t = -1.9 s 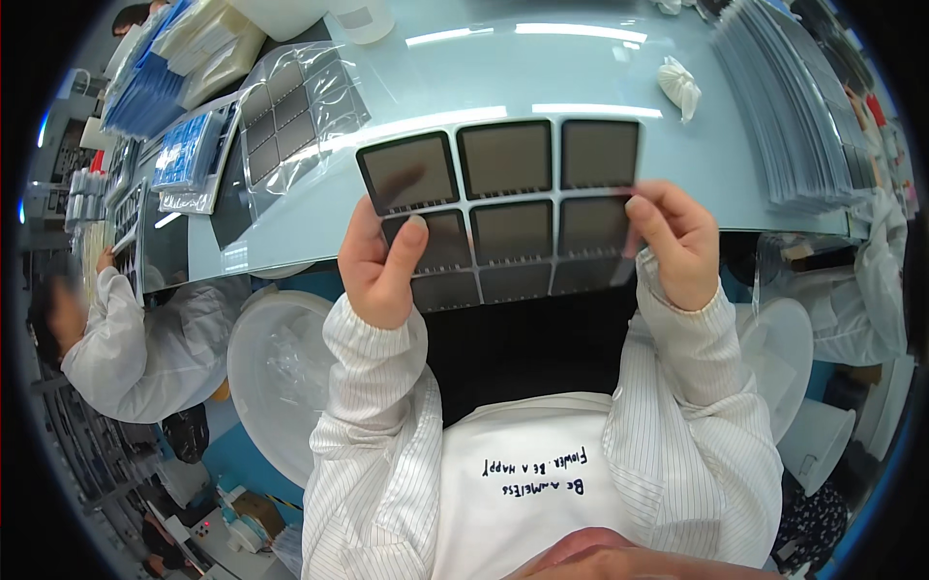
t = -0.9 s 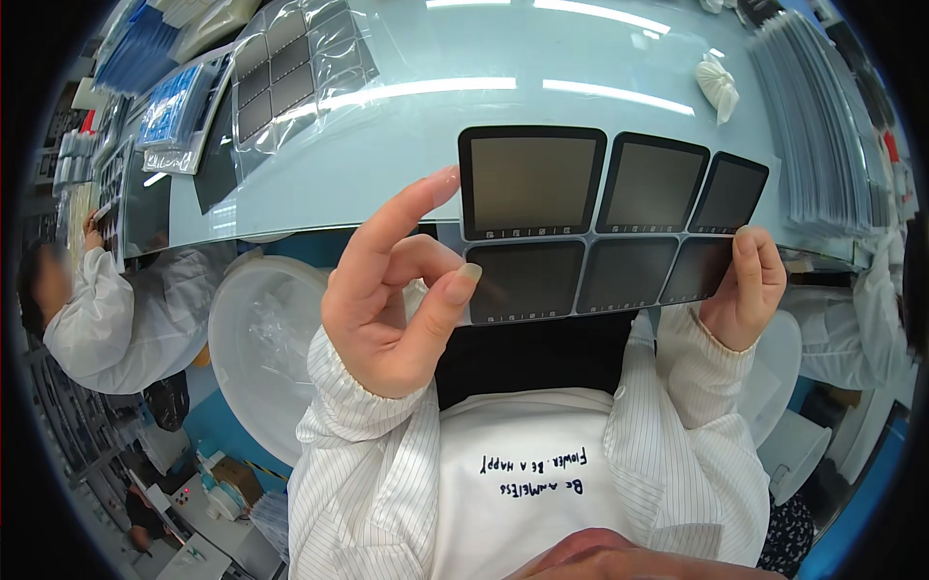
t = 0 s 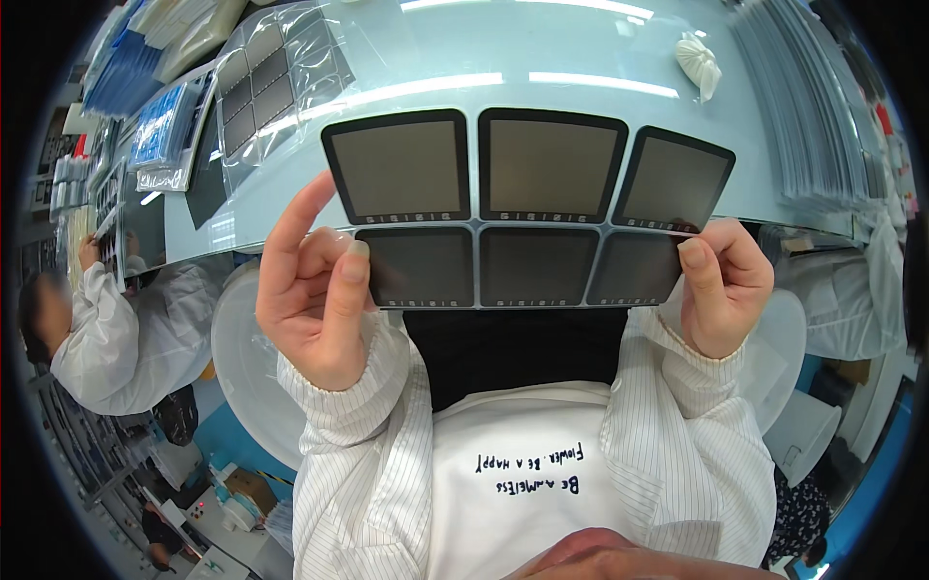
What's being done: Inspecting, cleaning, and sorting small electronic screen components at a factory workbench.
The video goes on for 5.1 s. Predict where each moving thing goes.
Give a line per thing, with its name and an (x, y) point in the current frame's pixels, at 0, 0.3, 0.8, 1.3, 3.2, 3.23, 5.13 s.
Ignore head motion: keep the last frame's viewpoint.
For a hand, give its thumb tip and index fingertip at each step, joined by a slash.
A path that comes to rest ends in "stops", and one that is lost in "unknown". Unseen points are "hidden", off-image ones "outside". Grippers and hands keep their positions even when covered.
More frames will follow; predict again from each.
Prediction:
clear sheet of fifteen dark screen panels: (534, 283) (512, 283) (500, 279) (517, 264) (624, 205) (626, 206) (475, 132)
dark screen panel: hidden hidden hidden hidden (470, 324) (471, 325) (383, 307)
dark screen panel: hidden hidden hidden hidden (554, 331) (556, 331) (478, 314)
left hand: (355, 251)/(312, 178) (332, 244)/(294, 175) (315, 245)/(281, 178) (371, 267)/(379, 257) (444, 281)/(439, 289) (442, 279)/(438, 289) (290, 259)/(319, 234)
right hand: (684, 245)/(684, 250) (669, 256)/(672, 259) (681, 245)/(661, 230) (716, 187)/(708, 155) (818, 161)/(809, 118) (820, 160)/(811, 117) (758, 6)/outside

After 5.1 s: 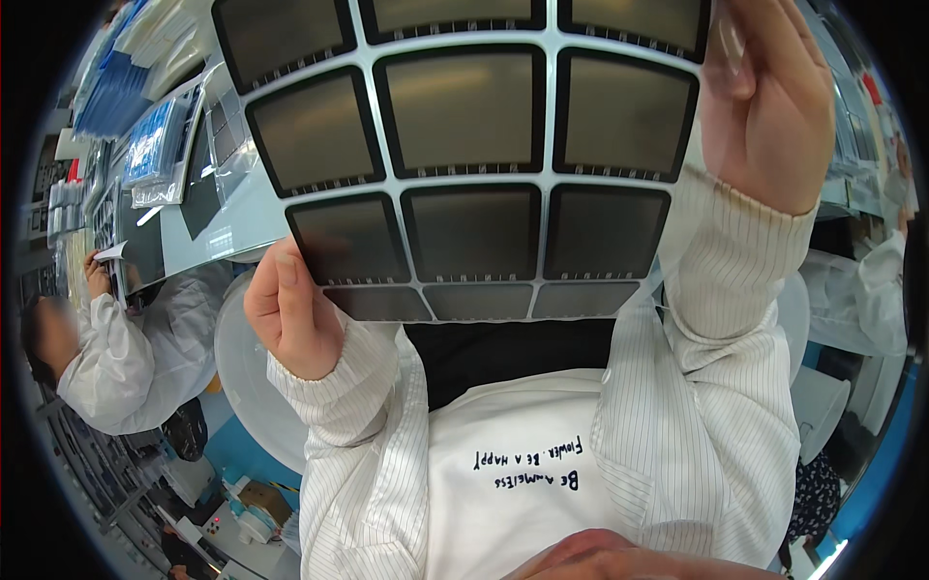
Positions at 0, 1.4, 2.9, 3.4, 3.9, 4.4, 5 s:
clear sheet of fifteen dark screen panels: (462, 116) (632, 84) (571, 132) (565, 84) (630, 75) (690, 46) (566, 110)
dark screen panel: (380, 302) (479, 235) (485, 298) (470, 278) (489, 320) hidden hidden
dark screen panel: (479, 302) (590, 243) (598, 252) (565, 254) (603, 250) (620, 187) (542, 302)
left hand: (286, 264)/(313, 236) (415, 268)/(423, 220) (480, 376)/(477, 365) (464, 301)/(440, 236) (461, 324)/(455, 303) (351, 291)/(346, 289) (354, 295)/(413, 248)

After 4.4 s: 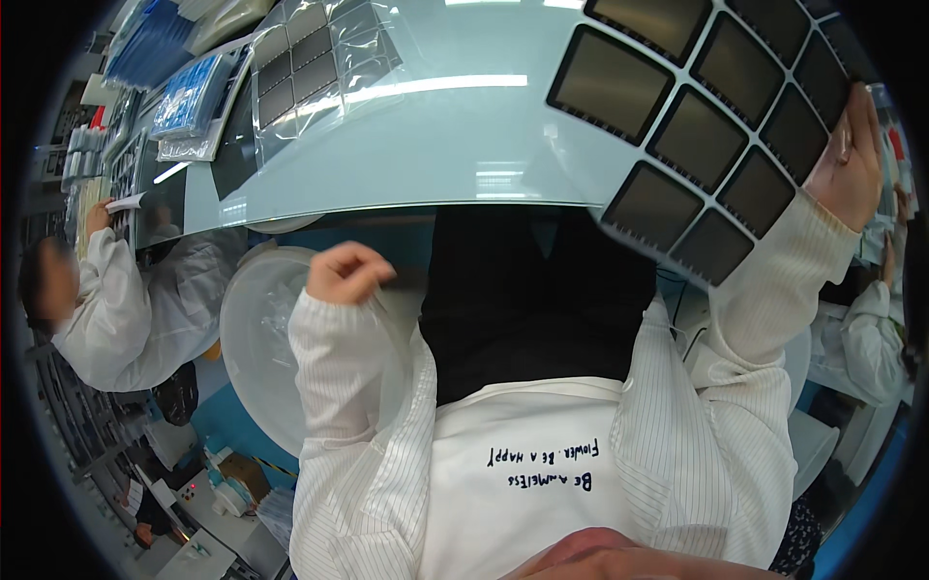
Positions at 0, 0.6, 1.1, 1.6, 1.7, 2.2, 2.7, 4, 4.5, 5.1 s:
clear sheet of fifteen dark screen panels: (733, 84) (608, 127) (589, 171) (588, 180) (589, 177) (582, 172) (562, 160) (571, 239) (600, 208) (622, 180)
dark screen panel: (653, 207) (569, 307) (557, 313) (557, 325) (557, 323) (551, 320) (505, 303) (562, 447) (559, 348) (427, 267)
left hand: (381, 273)/(375, 270) (395, 274)/(455, 237) (431, 270)/(462, 248) (428, 283)/(446, 229) (429, 281)/(445, 225) (417, 275)/(436, 218) (333, 269)/(449, 232) (555, 404)/(558, 394) (535, 326)/(556, 320) (430, 275)/(426, 252)
right hand: (844, 111)/(846, 83) (767, 84)/(752, 61) (713, 113)/(698, 98) (715, 120)/(699, 98) (715, 119)/(698, 98) (710, 114)/(693, 95) (702, 108)/(690, 106) (681, 145)/(667, 133) (727, 140)/(720, 122) (726, 128)/(721, 114)

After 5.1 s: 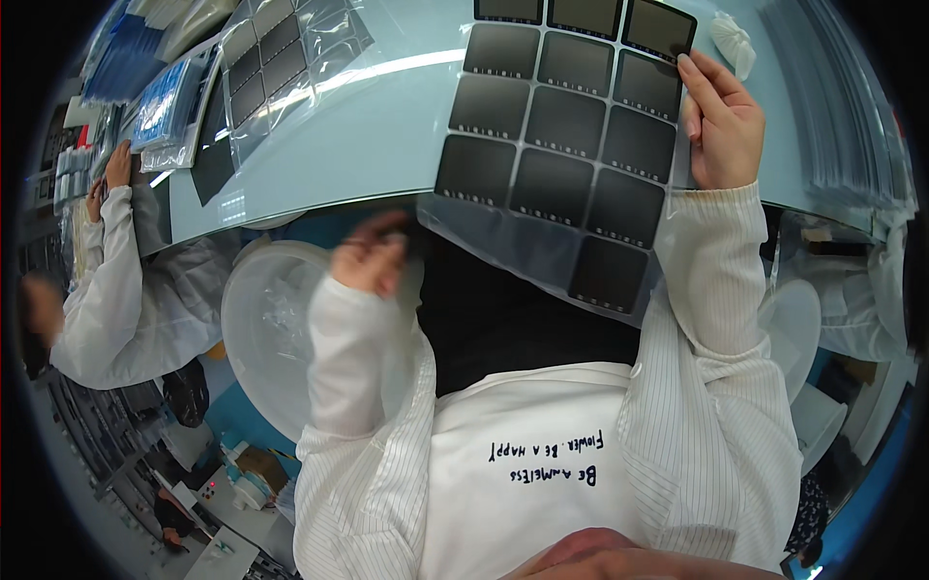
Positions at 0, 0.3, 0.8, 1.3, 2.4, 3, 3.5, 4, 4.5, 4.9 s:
clear sheet of fifteen dark screen panels: (565, 123) (563, 121) (548, 45) (547, 37) stops
partly filled clear sheet of screen panels: (287, 61) (287, 61) (287, 61) (287, 61) (284, 55) (227, 88) (420, 299) (436, 400) (320, 330) (361, 313)
dark screen panel: (239, 43) (239, 43) (239, 43) (239, 43) (233, 52) (190, 90) (408, 290) (467, 350) (612, 169) (564, 143)
dark screen panel: (271, 17) (271, 17) (271, 17) (271, 17) (266, 24) (225, 133) (464, 330) (401, 333) (359, 334) (406, 316)
left hand: (396, 247)/(394, 225) (298, 199)/(305, 196) (361, 233)/(386, 213) (246, 172)/(245, 151) (253, 65)/(228, 82) (108, 148)/(120, 127) (311, 320)/(305, 307) (429, 375)/(423, 360) (195, 277)/(215, 279) (251, 270)/(261, 269)
right hand: (685, 62)/(680, 50) (682, 56)/(675, 47) outside outside (659, 138)/(674, 94) (763, 176)/(759, 163) (468, 375)/(473, 224) (490, 407)/(440, 297) (613, 209)/(603, 125) (578, 179)/(589, 138)

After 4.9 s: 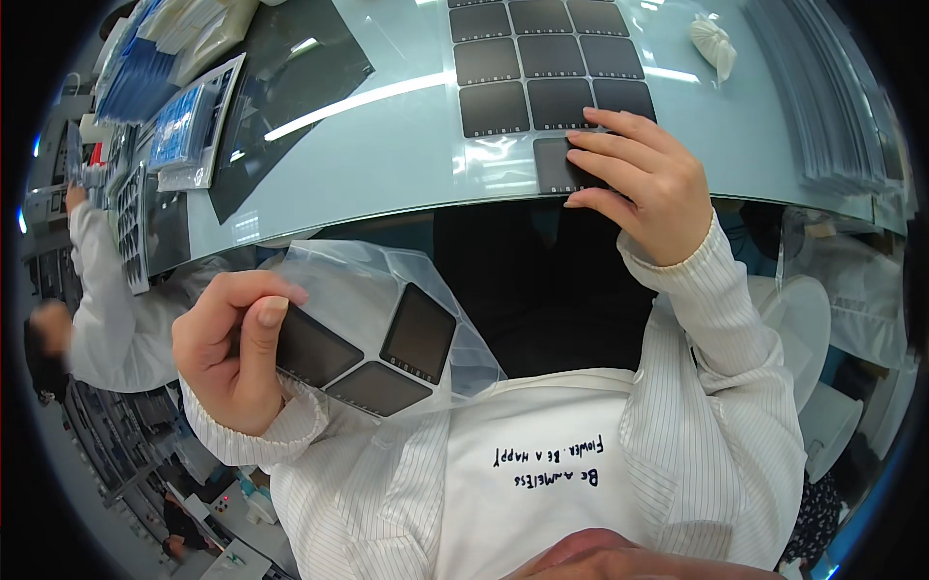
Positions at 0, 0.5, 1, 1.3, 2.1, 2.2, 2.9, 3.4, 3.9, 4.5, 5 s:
clear sheet of fifteen dark screen panels: (550, 57) (550, 57) (550, 57) (550, 57) (550, 57) (550, 57) (550, 57) (550, 57) (550, 57) (541, 66) (530, 136)
partly filled clear sheet of screen panels: (377, 331) (381, 329) (379, 327) (381, 326) (402, 325) (356, 333) (296, 83) (294, 97) stops
dark screen panel: (566, 164) (569, 161) (568, 157) (569, 157) (569, 157) (569, 157) (569, 157) (569, 157) (569, 157) (560, 153) (553, 241)
dark screen panel: (420, 333) (426, 337) (420, 336) (423, 333) (497, 371) (537, 371) (510, 176) (494, 164) (490, 171) (491, 182) (479, 258)
left hand: (273, 291)/(282, 290) (279, 296)/(288, 291) (277, 296)/(287, 291) (281, 290)/(290, 286) (341, 289)/(336, 288) (234, 248)/(246, 246) (222, 82)/(192, 84) (354, 126)/(350, 106) (445, 158)/(453, 91) (443, 165)/(448, 99) (409, 169)/(416, 141)
right hand: (582, 196)/(591, 156) (583, 191)/(592, 152) (582, 189)/(591, 150) (580, 208)/(592, 154) (522, 428)/(463, 329) (554, 420)/(500, 326) (522, 211)/(529, 142) (509, 194)/(517, 160) (508, 235)/(511, 172) (720, 174)/(701, 136) (665, 239)/(654, 197)

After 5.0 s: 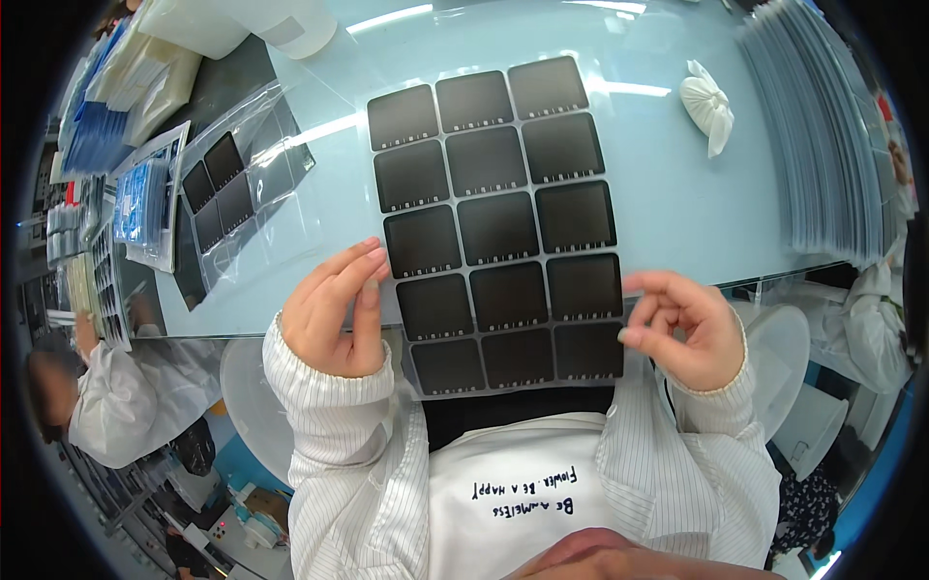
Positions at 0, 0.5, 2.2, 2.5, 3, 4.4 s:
clear sheet of fifteen dark screen panels: (496, 228) (497, 265) (881, 140) (871, 128) (861, 121) (861, 121)
dark screen panel: (518, 357) (514, 387) (901, 250) hidden hidden hidden
dark screen panel: (447, 367) (447, 394) (882, 280) hidden (893, 231) (893, 231)
clear sheet of fifteen dark screen panels: hidden hidden outside outside outside (498, 321)
left hand: (368, 277)/(372, 249) (372, 291)/(382, 284) (365, 284)/(369, 286) (365, 279)/(372, 283) (375, 279)/(377, 282) (329, 228)/(350, 217)
right hand: (635, 333)/(629, 285) (625, 372)/(626, 327) unknown

